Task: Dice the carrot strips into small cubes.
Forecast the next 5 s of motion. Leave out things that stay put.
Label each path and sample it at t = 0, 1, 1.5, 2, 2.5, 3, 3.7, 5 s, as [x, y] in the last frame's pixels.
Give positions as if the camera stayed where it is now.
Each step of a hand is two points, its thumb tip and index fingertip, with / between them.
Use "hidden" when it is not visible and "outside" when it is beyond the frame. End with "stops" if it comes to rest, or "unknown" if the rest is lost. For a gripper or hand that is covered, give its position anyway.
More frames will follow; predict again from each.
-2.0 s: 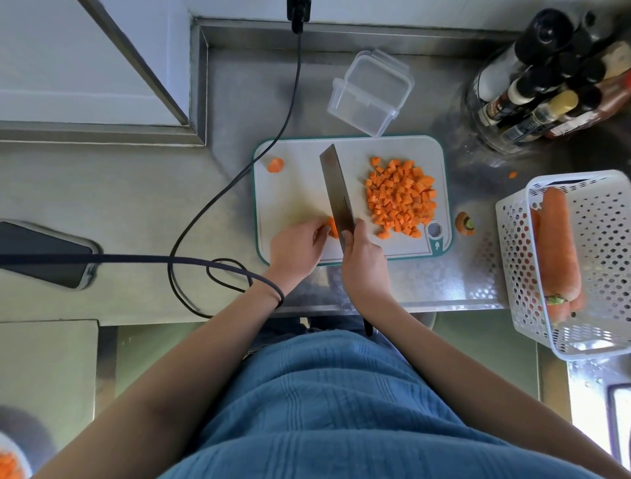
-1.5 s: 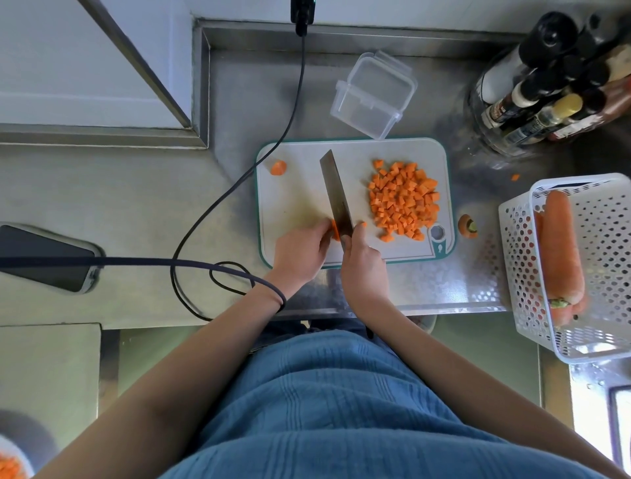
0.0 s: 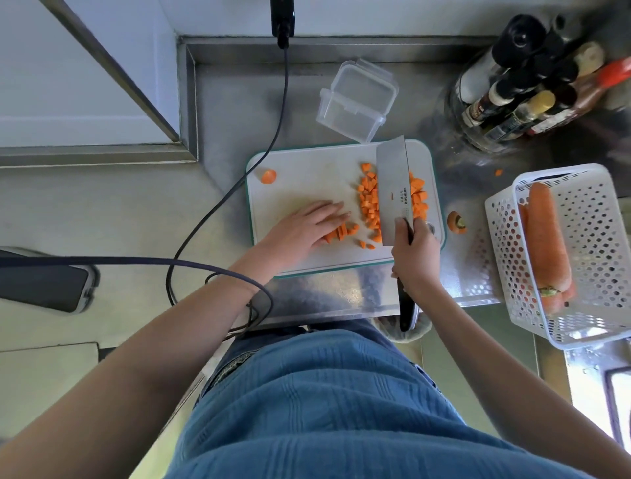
cleaver with black handle: [396, 205] [333, 208] [327, 221] [341, 207] [332, 210] [356, 206] [325, 213] [320, 208]
bunch of carrot strips: [339, 232] [320, 234] [322, 238] [322, 234] stops
left hand: [323, 240]/[344, 216] [309, 242]/[309, 220] [314, 246]/[308, 231] [325, 246]/[317, 227] [325, 245]/[320, 232] [326, 248]/[319, 226] [322, 244]/[317, 232] [315, 238]/[312, 230]
right hand: [400, 218]/[398, 238] [344, 236]/[348, 234] [355, 263]/[363, 239] [350, 233]/[352, 239] [340, 238]/[344, 233] [361, 232]/[362, 231] [335, 239]/[337, 244] [330, 236]/[334, 241]

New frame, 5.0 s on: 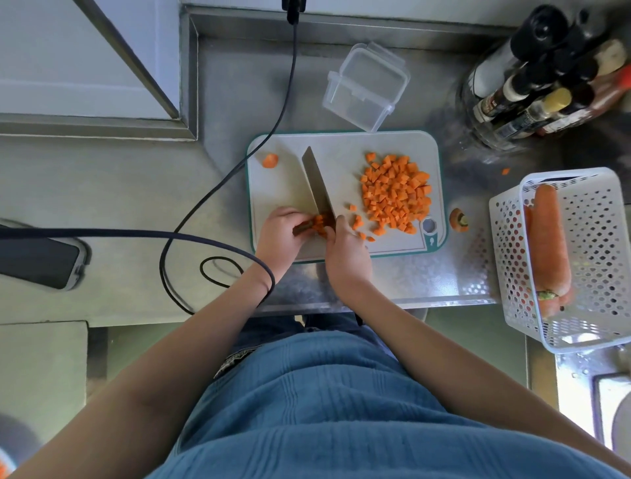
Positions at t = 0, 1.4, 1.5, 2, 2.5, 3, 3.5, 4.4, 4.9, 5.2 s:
cleaver with black handle: [321, 198] [345, 199] [325, 207] [381, 199] [363, 198] [333, 200] [355, 208] [360, 204] [331, 210] [326, 212]
bunch of carrot strips: [317, 223] [330, 221] hidden hidden hidden hidden hidden hidden hidden hidden
small round carrot piece: [269, 160] [269, 160] [269, 160] [270, 161] [299, 189] [316, 223] [321, 223] [324, 226] [327, 228] [322, 225]
pile of diced carrot: [395, 193] [395, 193] [395, 193] [408, 187] [401, 193] stops
left hand: [315, 228]/[312, 220] [316, 223]/[314, 225] [296, 225]/[295, 225] [266, 186]/[266, 163] [301, 198]/[303, 187] [308, 225]/[307, 220] [314, 227]/[311, 225] [320, 227]/[318, 227] stops
right hand: [331, 227]/[335, 232] [351, 221]/[353, 233] [334, 233]/[336, 243] [388, 218]/[389, 228] [373, 223]/[374, 232] [343, 227]/[346, 236] [361, 235]/[361, 242] [363, 234]/[365, 239] [343, 237]/[344, 236] [338, 240]/[345, 236]

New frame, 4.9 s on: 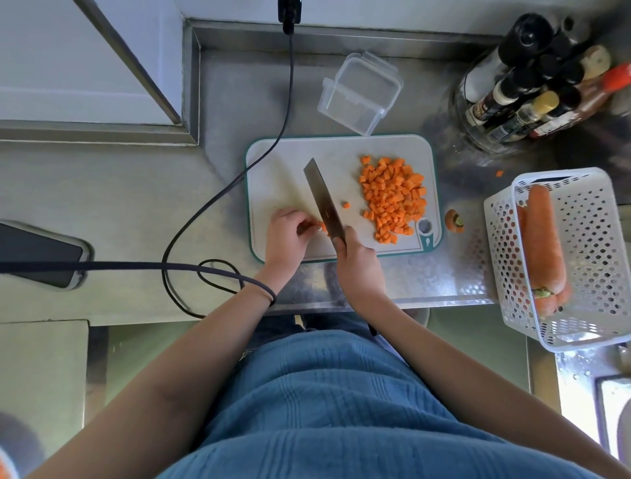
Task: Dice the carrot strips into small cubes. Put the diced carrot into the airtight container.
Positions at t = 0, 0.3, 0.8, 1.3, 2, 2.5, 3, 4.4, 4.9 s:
cleaver with black handle: [327, 210] [323, 212] [352, 212] [369, 196] [380, 200] [390, 227] [386, 228] [438, 210] [442, 211]
clear plastic container with hinged lid: [359, 96] [359, 96] [359, 96] [359, 96] [359, 96] [359, 96] [359, 96] [308, 164] [301, 213]
left hand: [318, 225]/[315, 230] [315, 226]/[312, 230] [315, 207]/[318, 205] [333, 240]/[359, 209] [381, 234]/[386, 220] [388, 212]/[396, 205] [388, 201]/[402, 205] [338, 210]/[338, 202] [348, 243]/[349, 238]
right hand: [338, 237]/[340, 236] [334, 239]/[341, 236] [363, 238]/[364, 246] [374, 213]/[370, 222] [399, 243]/[426, 212] [408, 247]/[423, 221] [414, 249]/[422, 224] [441, 228]/[438, 241] [446, 229]/[438, 233]

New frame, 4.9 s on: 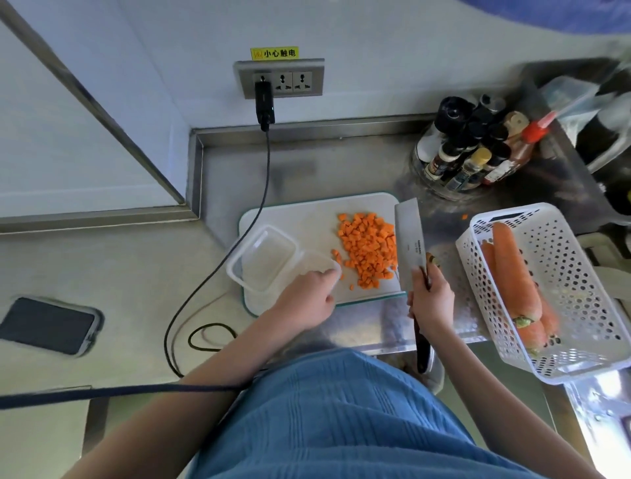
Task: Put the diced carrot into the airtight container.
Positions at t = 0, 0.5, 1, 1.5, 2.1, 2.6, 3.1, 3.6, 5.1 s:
cleaver with black handle: [412, 253] [415, 256] [417, 254] [425, 250] [412, 250] [398, 259] [396, 259] [393, 244] [297, 238]
clear plastic container with hinged lid: [286, 267] [322, 283] [280, 232] [249, 254] [252, 248] [249, 251] [255, 252] stops
pile of diced carrot: [368, 247] [368, 247] [368, 247] [368, 247] [368, 247] [367, 244] [371, 245] [377, 231] [281, 233]
left hand: [328, 289]/[329, 284] [345, 317]/[336, 308] [320, 260]/[316, 257] [309, 254]/[293, 247] [288, 267]/[301, 251] [305, 242]/[299, 236] [343, 250]/[348, 240] [395, 245]/[379, 214] [282, 230]/[280, 218]
right hand: [418, 268]/[413, 273] [420, 270]/[413, 275] [422, 267]/[416, 275] [430, 261]/[422, 270] [416, 257]/[408, 264] [398, 271]/[392, 278] [406, 266]/[392, 284] [395, 265]/[382, 281] [303, 259]/[291, 277]

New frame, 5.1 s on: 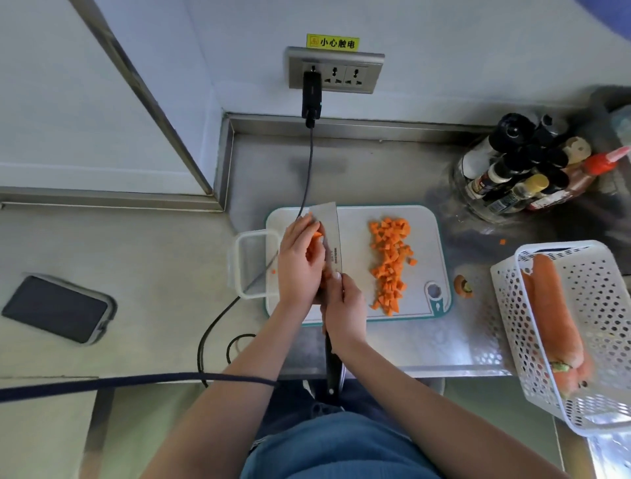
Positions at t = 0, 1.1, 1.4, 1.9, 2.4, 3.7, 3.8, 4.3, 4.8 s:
cleaver with black handle: [332, 249] [346, 251] [346, 253] [369, 245] [386, 256] [428, 246] [444, 249] [442, 289] [413, 271]
left hand: [316, 237]/[315, 225] [328, 270]/[331, 261] [316, 262]/[327, 247] [310, 304]/[311, 300] [310, 320]/[311, 314] [374, 321]/[383, 288] [372, 317]/[383, 288] [375, 236]/[356, 212] [412, 267]/[406, 245]
right hand: [336, 272]/[322, 289] [363, 257]/[342, 275] [364, 258]/[342, 278] [384, 254]/[366, 270] [406, 265]/[385, 282] [441, 260]/[438, 273] [454, 263]/[448, 282] [450, 301]/[435, 317] [410, 287]/[395, 298]

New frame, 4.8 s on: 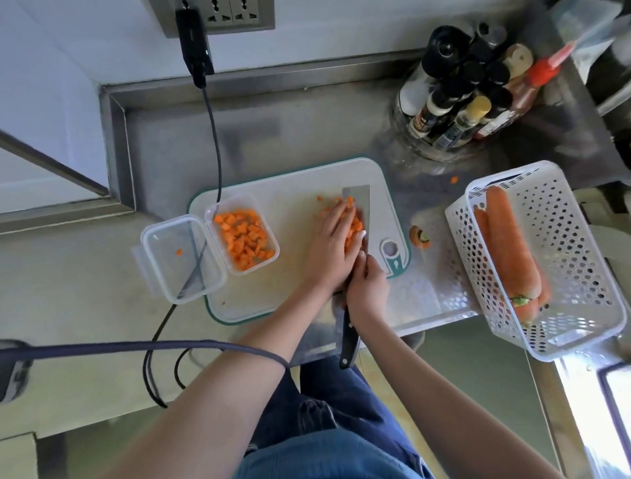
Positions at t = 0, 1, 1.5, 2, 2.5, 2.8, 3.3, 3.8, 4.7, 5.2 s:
cleaver with black handle: [363, 233] [263, 218] [273, 228] [275, 224] [270, 218] [270, 222] [273, 219] [343, 183] [382, 256] [351, 248]
left hand: [360, 230]/[352, 206] [254, 213]/[251, 197] [242, 216]/[244, 216] [273, 234]/[242, 194] [261, 219]/[224, 187] [222, 224]/[218, 179] [228, 246]/[237, 229] [309, 296]/[305, 290] [323, 264]/[314, 257] [341, 252]/[338, 228]
right hand: [363, 251]/[349, 267] [270, 242]/[261, 261] [285, 243]/[275, 266] [288, 240]/[274, 256] [281, 236]/[273, 260] [282, 236]/[280, 262] [287, 231]/[285, 254] [364, 198]/[374, 202] [391, 267]/[379, 286] [349, 271]/[332, 284]

